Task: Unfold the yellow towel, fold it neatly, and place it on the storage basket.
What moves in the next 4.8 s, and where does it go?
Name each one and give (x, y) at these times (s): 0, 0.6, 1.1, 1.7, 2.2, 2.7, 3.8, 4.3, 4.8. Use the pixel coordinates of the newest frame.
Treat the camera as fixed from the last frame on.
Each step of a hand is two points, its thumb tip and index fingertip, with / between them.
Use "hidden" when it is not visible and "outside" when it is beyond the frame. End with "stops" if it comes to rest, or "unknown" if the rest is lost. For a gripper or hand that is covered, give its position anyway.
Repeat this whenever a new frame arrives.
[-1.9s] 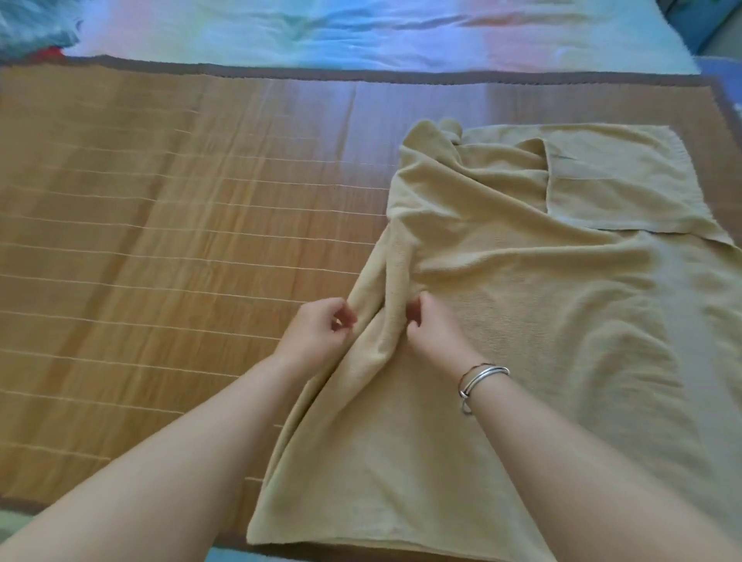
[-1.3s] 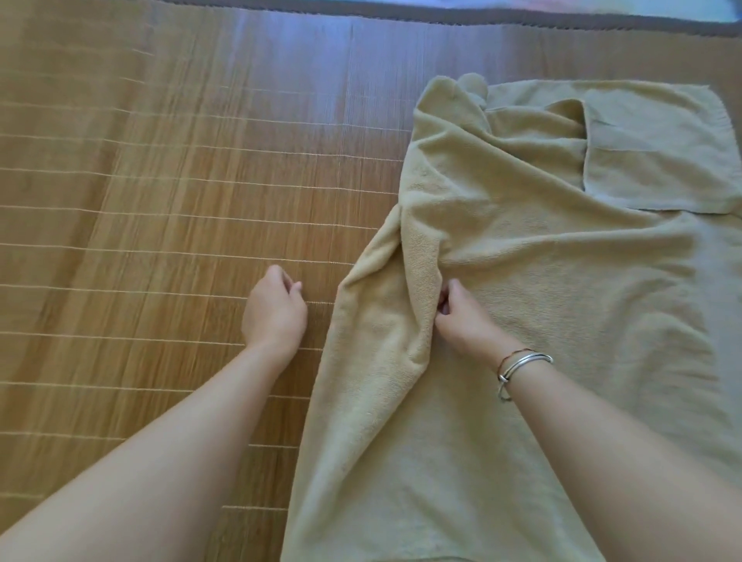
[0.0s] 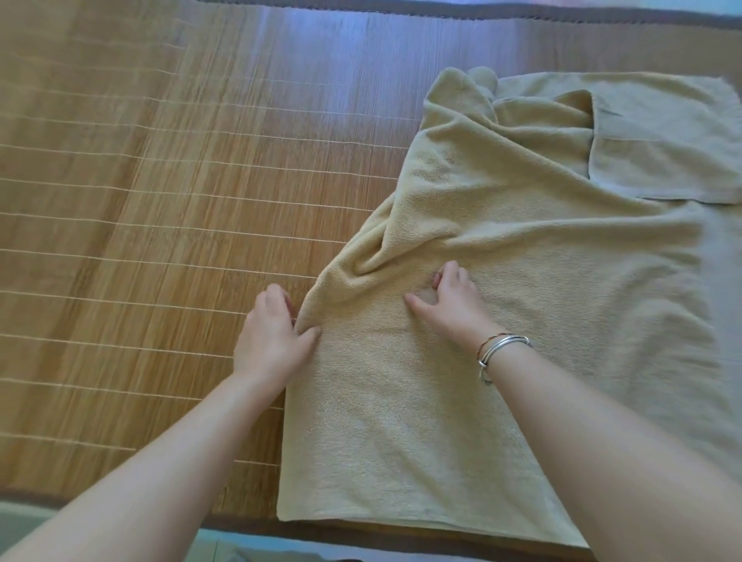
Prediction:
yellow towel: (539, 284) (585, 274) (589, 241) (600, 203) (557, 203) (531, 196) (472, 179) (470, 178) (511, 194)
left hand: (320, 317)/(295, 304) (512, 191)/(512, 183) (555, 133)/(578, 103) (590, 65)/(583, 69) (518, 70)/(491, 92) (411, 71)/(361, 62) (342, 44)/(334, 49) (389, 84)/(384, 44) (499, 98)/(479, 68)
right hand: (410, 292)/(436, 281) (655, 193)/(641, 195) (631, 187)/(625, 167) (738, 95)/(727, 100) (575, 102)/(571, 95) (519, 99)/(520, 89) (440, 78)/(440, 74) (457, 77)/(456, 60) (615, 93)/(605, 75)

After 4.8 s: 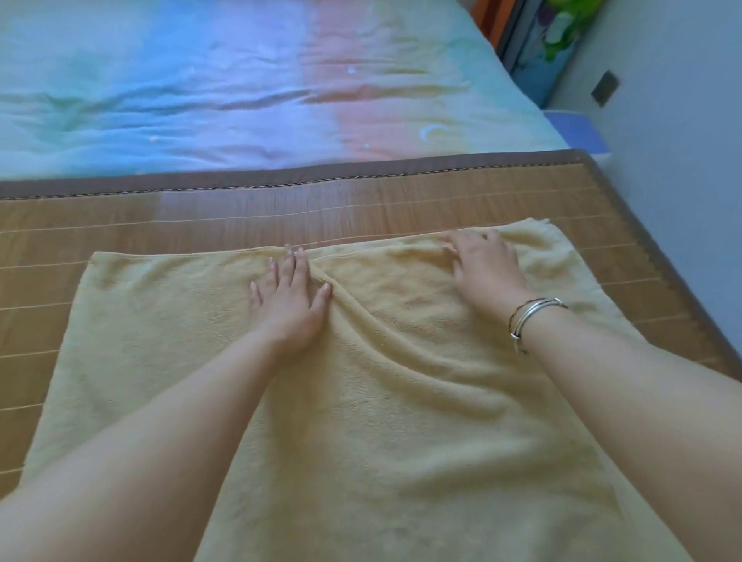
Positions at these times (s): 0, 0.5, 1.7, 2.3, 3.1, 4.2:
yellow towel: (359, 417) (369, 409) (451, 394) (495, 480) outside outside
left hand: (324, 284)/(295, 248) (342, 286)/(305, 248) (514, 278)/(489, 241) (652, 394)/(646, 371) (418, 453)/(458, 421) outside
right hand: (455, 260)/(439, 238) (463, 223)/(470, 214) (582, 240)/(589, 246) outside outside outside

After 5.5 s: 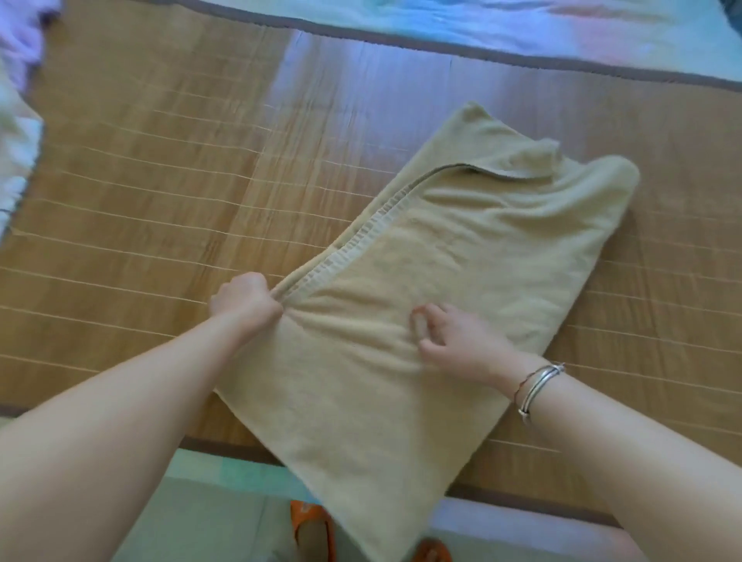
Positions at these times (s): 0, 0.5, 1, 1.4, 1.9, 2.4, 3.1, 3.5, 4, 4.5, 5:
yellow towel: (417, 301) (327, 296) (304, 312) (380, 285) (428, 290) (448, 291) (402, 297) (395, 308) (391, 329) (390, 300) (397, 303)
left hand: (274, 305)/(267, 306) (171, 211)/(172, 202) (360, 234)/(367, 209) (479, 233)/(482, 231) (478, 189)/(473, 199) (500, 177)/(496, 186) (474, 314)/(462, 270) (337, 436)/(351, 360) (257, 384)/(284, 383) (272, 257)/(261, 227) (378, 293)/(362, 252)
right hand: (421, 337)/(412, 310) (270, 289)/(257, 266) (469, 282)/(473, 238) (536, 225)/(534, 230) (526, 237)/(511, 253) (600, 312)/(599, 338) (550, 360)/(522, 306) (522, 388)/(477, 328) (532, 371)/(510, 378) (505, 265)/(504, 244) (496, 302)/(506, 267)

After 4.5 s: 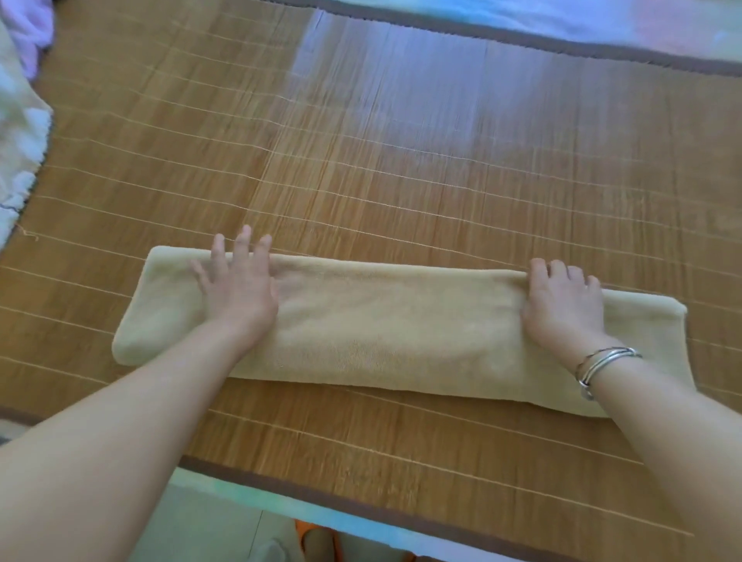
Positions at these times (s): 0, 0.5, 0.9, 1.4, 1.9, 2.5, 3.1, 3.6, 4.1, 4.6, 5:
yellow towel: (400, 327) (398, 332) (370, 327) (402, 330) (421, 349) (420, 358) (361, 344) (367, 347) (361, 358) outside hidden
left hand: (277, 275)/(267, 241) (388, 319)/(373, 273) (434, 308)/(400, 267) (609, 355)/(572, 299) (645, 348)/(608, 310) (327, 279)/(375, 291) (279, 285)/(261, 239) (278, 291)/(248, 243) (261, 319)/(248, 342) unknown
right hand: (530, 295)/(531, 270) (517, 338)/(532, 297) (641, 371)/(661, 336) (657, 366)/(682, 355) outside/(693, 361) (402, 322)/(407, 300) (367, 301)/(365, 275) (419, 343)/(437, 297) (462, 379)/(462, 395) unknown

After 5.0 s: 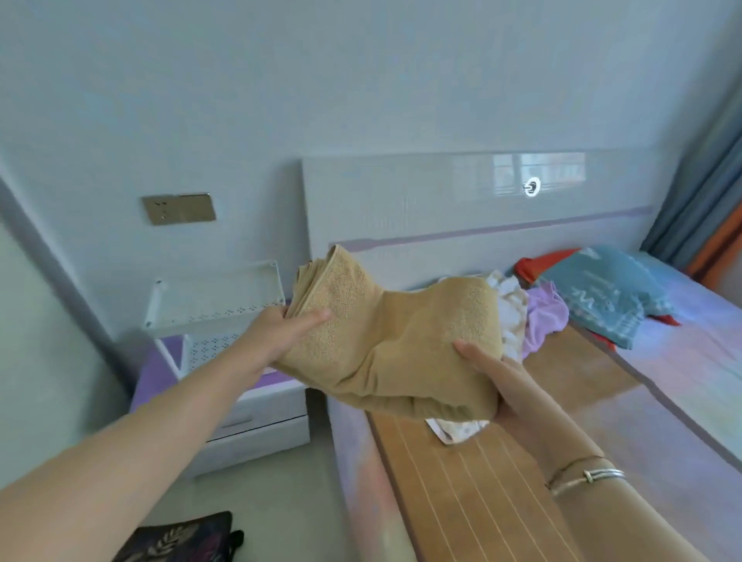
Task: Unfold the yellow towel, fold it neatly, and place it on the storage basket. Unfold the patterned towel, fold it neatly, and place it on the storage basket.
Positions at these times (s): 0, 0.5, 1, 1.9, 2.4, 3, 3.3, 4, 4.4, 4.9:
yellow towel: (388, 342) (240, 264) (208, 260) (219, 292) (213, 303) (207, 299) (207, 299) hidden hidden hidden
beige and white floral patterned towel: (508, 315) (508, 315) (508, 315) (508, 315) (508, 315) (508, 315) (508, 315) (453, 322) (454, 327) (442, 315)
left hand: (324, 301)/(311, 308) (166, 234)/(166, 248) (136, 241)/(140, 253) (160, 284)/(167, 255) (171, 280)/(157, 264) (279, 263)/(276, 255) (360, 289)/(358, 290) (386, 315)/(394, 318) (391, 327)/(406, 322) (472, 313)/(484, 309)
right hand: (441, 333)/(447, 336) (287, 241)/(303, 255) (250, 235)/(264, 246) (238, 261)/(245, 240) (227, 271)/(235, 259) (341, 274)/(348, 258) (425, 310)/(435, 301) (392, 339)/(409, 339) (410, 337)/(410, 340) (493, 287)/(475, 297)

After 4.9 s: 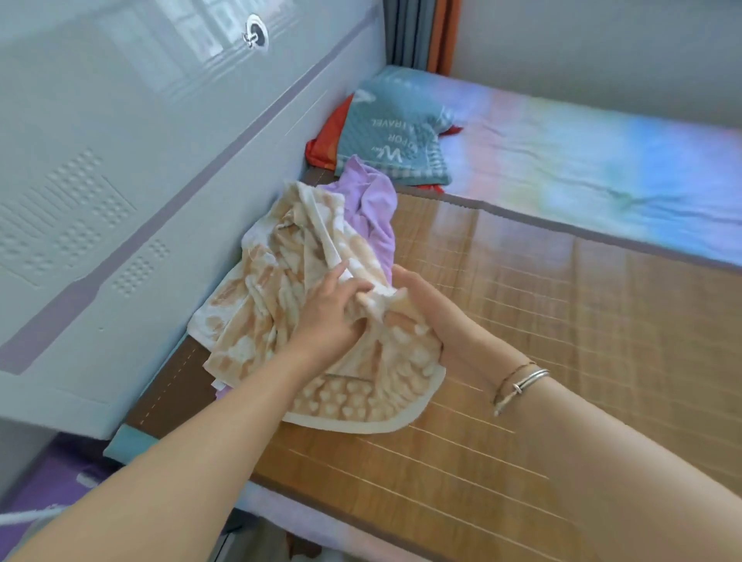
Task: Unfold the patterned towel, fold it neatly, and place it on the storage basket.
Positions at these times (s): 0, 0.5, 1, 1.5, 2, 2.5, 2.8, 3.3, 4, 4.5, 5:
beige and white floral patterned towel: (307, 313) (509, 432) (641, 554) (717, 549) outside outside outside outside outside outside outside
left hand: (369, 317)/(375, 292) (693, 393)/(686, 376) outside (736, 460)/(720, 466) outside outside outside outside outside outside outside
right hand: (386, 275)/(369, 307) outside outside outside outside outside outside outside outside outside outside

